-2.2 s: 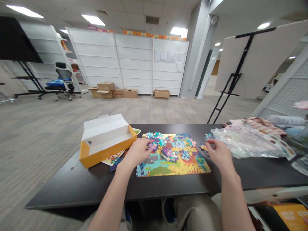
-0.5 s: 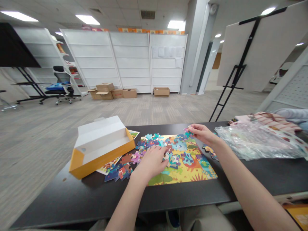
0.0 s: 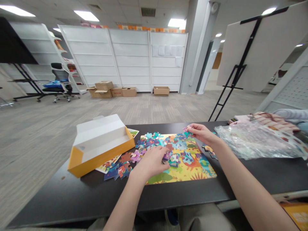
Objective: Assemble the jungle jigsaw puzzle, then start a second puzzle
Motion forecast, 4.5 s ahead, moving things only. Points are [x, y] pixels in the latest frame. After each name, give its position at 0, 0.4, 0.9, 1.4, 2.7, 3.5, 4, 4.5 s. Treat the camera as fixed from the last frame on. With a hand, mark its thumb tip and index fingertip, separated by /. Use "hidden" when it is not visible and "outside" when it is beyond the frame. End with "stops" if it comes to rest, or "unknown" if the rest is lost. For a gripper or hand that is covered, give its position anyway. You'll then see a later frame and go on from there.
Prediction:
teal leaf-patterned puzzle piece: [187, 133] [187, 133] [187, 133] [184, 138] [185, 145] [187, 146] [186, 155] [187, 158]
green puzzle piece with white flower: [173, 160] [173, 160] [173, 160] [172, 160] [187, 176] [175, 174] [174, 177] [174, 177]
left hand: [167, 165]/[170, 152] [159, 147]/[161, 146] [163, 154]/[166, 150] [173, 165]/[172, 155] [192, 188]/[184, 173] [177, 184]/[171, 174] [151, 153]/[152, 155] [143, 158]/[144, 159]
right hand: [188, 129]/[189, 131] [189, 129]/[189, 131] [188, 131]/[187, 131] [185, 136]/[185, 136] [185, 142]/[186, 141] [185, 141]/[186, 142] [189, 163]/[185, 152] [183, 155]/[180, 152]

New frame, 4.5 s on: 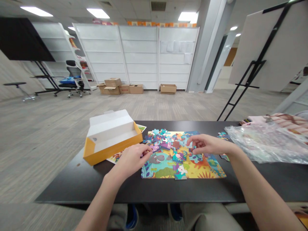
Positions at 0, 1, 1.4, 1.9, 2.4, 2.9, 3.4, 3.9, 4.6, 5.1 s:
teal leaf-patterned puzzle piece: [195, 156] [153, 170] [155, 169] [155, 169] [157, 169] [154, 169] [155, 169] [154, 170] [155, 170] [157, 171]
left hand: [151, 153]/[151, 154] [146, 181]/[147, 166] [145, 182]/[148, 165] [153, 183]/[154, 165] [155, 181]/[157, 169] [151, 179]/[153, 171] [149, 179]/[154, 175] [147, 177]/[152, 163] [152, 179]/[153, 177] [154, 179]/[153, 176]
right hand: [192, 153]/[188, 149] [159, 166]/[162, 161] [162, 164]/[165, 162] [163, 165]/[166, 162] [164, 165]/[165, 159] [161, 173]/[158, 165] [161, 174]/[158, 165] stops

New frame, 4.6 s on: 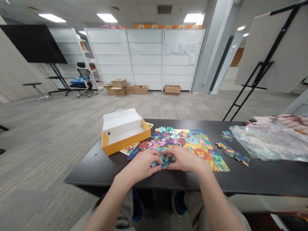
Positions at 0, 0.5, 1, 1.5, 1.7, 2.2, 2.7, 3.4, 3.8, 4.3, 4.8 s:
dark purple puzzle piece: hidden hidden [171, 143] [172, 142] [172, 142] [172, 141] [177, 135] [173, 140] stops
left hand: [161, 169]/[161, 167] [163, 169]/[162, 167] [159, 138]/[158, 136] [159, 138]/[158, 134] [159, 137]/[157, 135] [156, 133]/[158, 133] [174, 142]/[177, 142] [171, 142]/[170, 137] [163, 142]/[164, 138] [139, 145]/[143, 145] [131, 149]/[135, 151]
right hand: [168, 167]/[163, 157] [169, 167]/[165, 157] [175, 148]/[174, 150] [177, 146]/[176, 149] [178, 146]/[177, 149] [177, 146]/[177, 149] [178, 136]/[177, 137] [177, 138]/[178, 140] [177, 141]/[174, 139] [178, 141]/[178, 143] [173, 145]/[172, 141]

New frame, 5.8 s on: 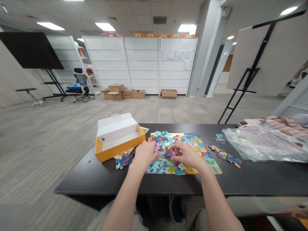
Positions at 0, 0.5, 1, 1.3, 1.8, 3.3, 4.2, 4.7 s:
pink-purple puzzle piece: [157, 148] [163, 144] [181, 142] [200, 145] [194, 144] [200, 143] stops
left hand: [158, 152]/[155, 147] [165, 147]/[163, 141] [171, 147]/[172, 143] [169, 147]/[171, 143] [169, 146]/[169, 141] [168, 143]/[167, 133] [170, 147]/[172, 142] [171, 149]/[174, 145]
right hand: [172, 158]/[170, 152] [169, 145]/[168, 147] [182, 141]/[181, 144] [198, 147]/[200, 144] [191, 147]/[188, 143] [198, 141]/[199, 140] [197, 139]/[197, 138] [197, 140]/[196, 139]

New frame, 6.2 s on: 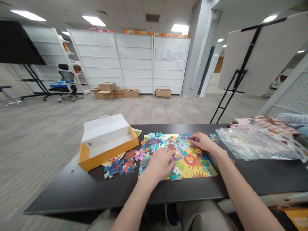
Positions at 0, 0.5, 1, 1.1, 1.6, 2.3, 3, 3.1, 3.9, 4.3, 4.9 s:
left hand: [174, 161]/[176, 158] [171, 162]/[173, 154] [179, 162]/[181, 149] [182, 163]/[183, 149] [183, 187]/[182, 157] [179, 164]/[175, 159] [180, 171]/[183, 159] [180, 173]/[185, 160] [181, 174]/[186, 160] [182, 177]/[185, 160] [177, 179]/[178, 168]
right hand: [190, 140]/[190, 140] [191, 140]/[189, 140] [188, 139]/[189, 142] [186, 145]/[186, 148] [189, 163]/[187, 160] [191, 166]/[188, 163] [191, 162]/[191, 160] [190, 164]/[191, 161] [192, 168]/[197, 164] [191, 167]/[195, 162] [185, 172]/[186, 163]

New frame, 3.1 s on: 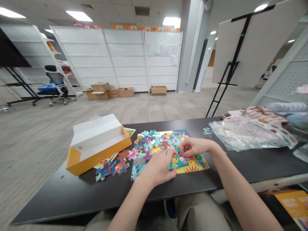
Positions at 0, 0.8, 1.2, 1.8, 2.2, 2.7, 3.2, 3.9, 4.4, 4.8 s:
left hand: [173, 169]/[177, 157] [174, 171]/[178, 156] [175, 173]/[177, 157] [170, 176]/[171, 164] [163, 176]/[164, 160] [161, 177]/[163, 161] [158, 160]/[158, 144] [172, 158]/[174, 142] [155, 168]/[155, 164] [150, 180]/[151, 172]
right hand: [183, 160]/[184, 157] [185, 163]/[190, 159] [185, 162]/[188, 158] [178, 168]/[180, 158] [178, 172]/[176, 160] [179, 173]/[177, 160] [175, 173]/[175, 162] [175, 153]/[175, 149] [183, 153]/[184, 150] [180, 155]/[179, 153]

